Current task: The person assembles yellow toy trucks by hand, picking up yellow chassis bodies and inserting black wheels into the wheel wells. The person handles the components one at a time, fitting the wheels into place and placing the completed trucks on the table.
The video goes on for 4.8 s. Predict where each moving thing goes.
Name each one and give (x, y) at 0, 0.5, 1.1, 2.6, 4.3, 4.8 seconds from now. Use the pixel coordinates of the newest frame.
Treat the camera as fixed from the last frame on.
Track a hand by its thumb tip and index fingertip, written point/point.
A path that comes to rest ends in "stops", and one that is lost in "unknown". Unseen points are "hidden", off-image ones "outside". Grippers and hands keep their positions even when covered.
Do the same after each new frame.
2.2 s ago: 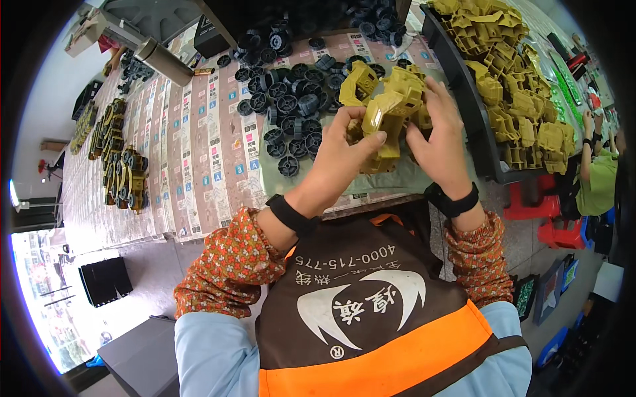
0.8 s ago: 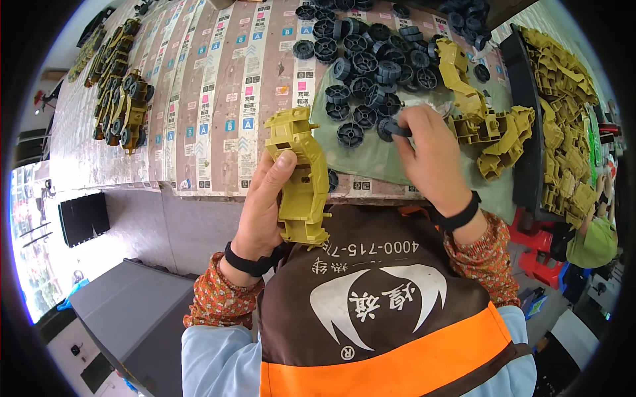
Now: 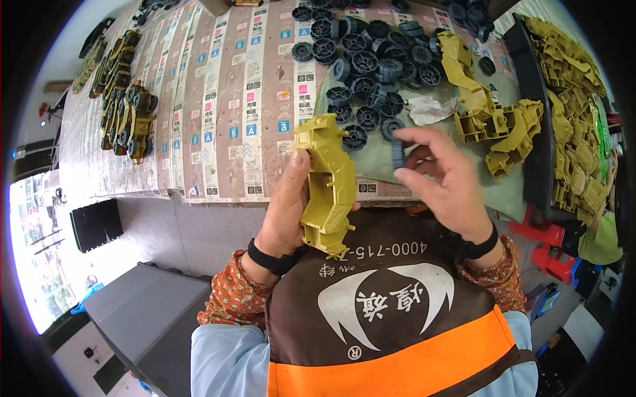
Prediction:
yellow toy truck chassis: (327, 186) (341, 192) (342, 198) (301, 158) (309, 171) (325, 191)
black toy wheel: (397, 154) (375, 152) (365, 159) (303, 98) hidden (373, 148)
black toy wheel: (393, 129) (393, 129) (393, 129) (359, 176) (310, 211) hidden
black toy wheel: (391, 104) (391, 104) (391, 104) (391, 104) (412, 119) (402, 131)
left hand: (290, 148)/(336, 148) (344, 170)/(333, 141) (346, 172)/(333, 144) (277, 125)/(310, 121) (294, 160)/(303, 123) (325, 204)/(332, 150)
right hand: (403, 174)/(400, 135) (377, 172)/(376, 132) (379, 203)/(373, 139) (366, 196)/(358, 155) (411, 130)/(413, 114) (401, 156)/(398, 120)

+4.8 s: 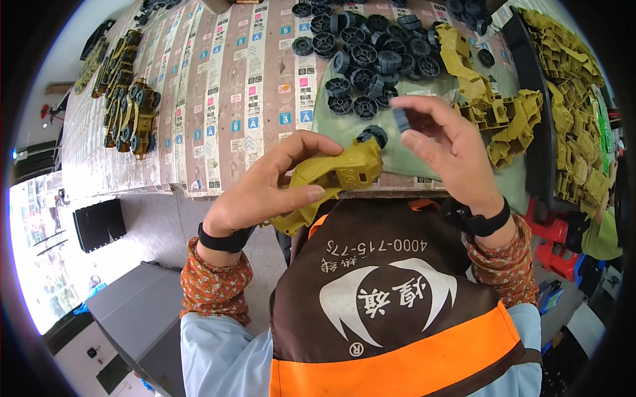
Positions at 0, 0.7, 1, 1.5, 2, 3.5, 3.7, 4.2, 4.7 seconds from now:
yellow toy truck chassis: (326, 181) (320, 139) (315, 136) (315, 135) (311, 136) (316, 158) (332, 162) (334, 165) (338, 174)
black toy wheel: (373, 137) hidden hidden hidden hidden hidden hidden hidden (319, 122)
black toy wheel: hidden hidden hidden (272, 111) (268, 116) hidden (300, 135) (305, 140) (312, 153)
black toy wheel: (401, 120) (365, 151) (370, 161) (368, 171) (364, 172) (349, 207) (358, 215) hidden hidden
black toy wheel: hidden (388, 96) (388, 96) (388, 96) (388, 96) (372, 111) (357, 120) (358, 128) (355, 145)
left hand: (326, 192)/(332, 141) (313, 135)/(313, 111) (314, 132)/(314, 107) (322, 125)/(311, 105) (317, 124)/(291, 100) (299, 131)/(313, 113) (329, 146)/(309, 110) (337, 152)/(306, 109) (350, 168)/(316, 119)
right hand: (401, 145)/(397, 110) (372, 157)/(356, 131) (381, 166)/(362, 142) (378, 177)/(359, 151) (375, 197)/(360, 150) (373, 122)/(384, 107) (357, 131)/(362, 113) (364, 146)/(365, 121) (372, 192)/(363, 138)

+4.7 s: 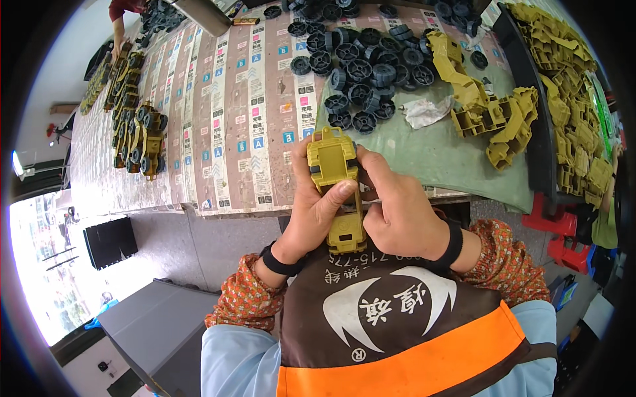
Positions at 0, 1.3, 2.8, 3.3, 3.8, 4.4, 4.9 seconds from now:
yellow toy truck chassis: (338, 189) (147, 149) (156, 151) stops
yellow toy truck chassis: (452, 69) (452, 69) (440, 48) (237, 137) (274, 175) (312, 174) (328, 181)
black toy wheel: (348, 194) (348, 194) (348, 194) (348, 194) (355, 155) (411, 142) (354, 148)
left hand: (352, 181)/(317, 136) (173, 149)/(159, 125) (380, 123)/(387, 98) (218, 122)/(241, 93) (260, 174)/(276, 144) (276, 149)/(315, 140) (336, 167)/(320, 139)
right hand: (374, 203)/(362, 151) (403, 188)/(390, 174) (461, 97)/(477, 77) (393, 161)/(385, 150) (369, 164)/(360, 150) (416, 155)/(413, 126) (364, 169)/(359, 129)

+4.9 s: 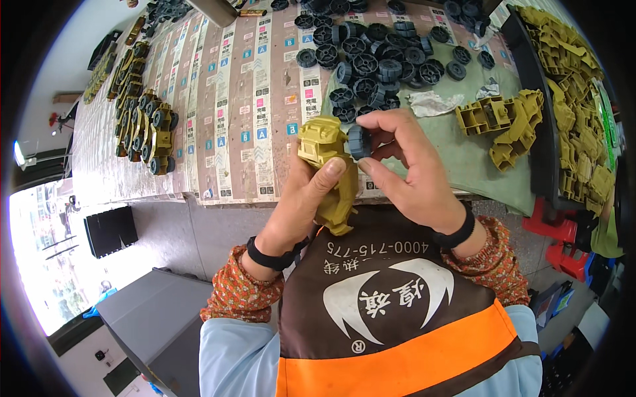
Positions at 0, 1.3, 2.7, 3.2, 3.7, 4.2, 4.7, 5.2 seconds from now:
yellow toy truck chassis: (331, 174) (344, 198) (304, 164) (299, 160) (315, 159) (325, 170) (313, 179) (308, 143)
black toy wheel: (359, 142) (356, 157) (286, 112) (284, 112) (312, 113) hidden hidden hidden
black toy wheel: (346, 153) (346, 153) (349, 167) (335, 176) hidden hidden hidden hidden
black toy wheel: hidden (370, 119) (370, 119) (370, 119) (370, 119) (378, 115) (377, 159) (376, 160)
left hand: (340, 160)/(325, 131) (356, 180)/(335, 146) (285, 134)/(288, 126) (292, 134)/(271, 121) (317, 137)/(288, 114) (325, 171)/(323, 129) (268, 140)/(297, 114) (283, 126)/(295, 109)
right hand: (368, 163)/(365, 123) (378, 209)/(365, 149) (357, 174)/(355, 157) (363, 211)/(345, 160) (373, 213)/(349, 171) (385, 126)/(383, 114) (381, 162)/(370, 148) (382, 160)/(372, 149)

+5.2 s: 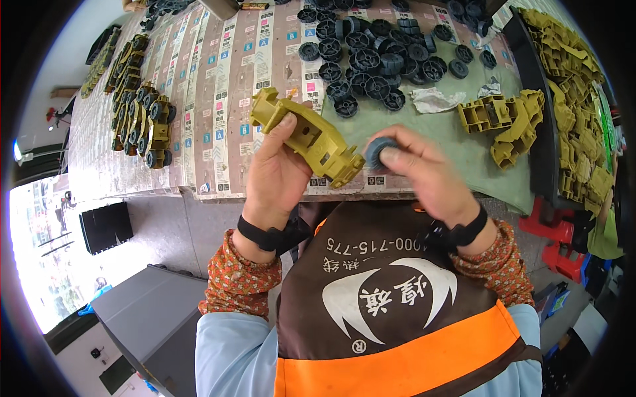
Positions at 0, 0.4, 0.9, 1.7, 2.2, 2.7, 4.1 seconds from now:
yellow toy truck chassis: (308, 137) (304, 138) (315, 141) (314, 136) (305, 136) (317, 140) (341, 167)
black toy wheel: hidden hidden hidden (280, 113) (271, 124) hidden (316, 137)
black toy wheel: (381, 153) (414, 136) (358, 170) (357, 177) (349, 179) (353, 182) (364, 215)
black toy wheel: (394, 99) (394, 99) (394, 99) (394, 99) (394, 99) (396, 98) (365, 131)
left hand: (283, 118)/(296, 102) (280, 116)/(309, 107) (317, 124)/(312, 111) (342, 131)/(290, 97) (338, 138)/(268, 97) (307, 118)/(312, 105) (354, 158)/(325, 117)
right hand: (384, 155)/(374, 144) (420, 146)/(417, 119) (371, 187)/(360, 150) (369, 192)/(359, 159) (374, 226)/(351, 161) (391, 111)/(406, 93) (375, 139)/(368, 109)

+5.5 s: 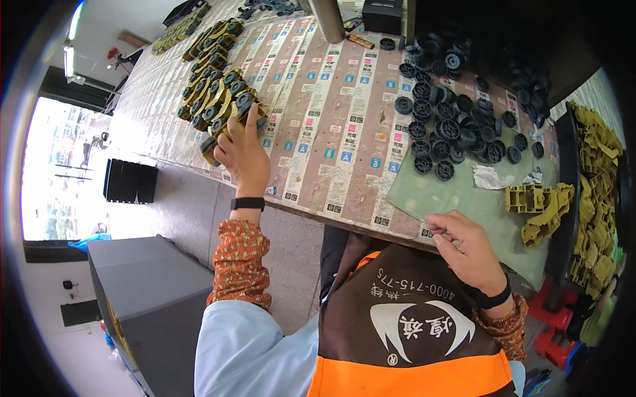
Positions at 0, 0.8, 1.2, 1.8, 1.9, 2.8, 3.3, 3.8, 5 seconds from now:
yellow toy truck chassis: (235, 127) (258, 122) (265, 125) stops
yellow toy truck chassis: (549, 215) (550, 215) (555, 214) (402, 206) (395, 201) (396, 207) (409, 221) (418, 229) (376, 185)
black toy wheel: hidden hidden hidden (497, 153) (492, 156) (463, 202) (442, 196) (446, 201) (389, 147)
black toy wheel: hidden (445, 169) (445, 169) (445, 169) (445, 169) (445, 169) (445, 169) (445, 169) (435, 181)
left hand: (252, 138)/(253, 108) (264, 133)/(272, 120) (347, 173)/(368, 153) (411, 181)/(413, 174) (405, 176)/(407, 169) (391, 167)/(408, 178) (405, 182)/(420, 187) (424, 208)/(422, 184) (376, 164)/(383, 157)
right hand: (440, 239)/(431, 221) (567, 211)/(576, 202) (548, 215)/(573, 201) (466, 199)/(469, 182) (484, 169)/(489, 157) (461, 210)/(467, 191) (440, 211)/(444, 179) (440, 220)/(446, 186) (435, 187)/(443, 174)

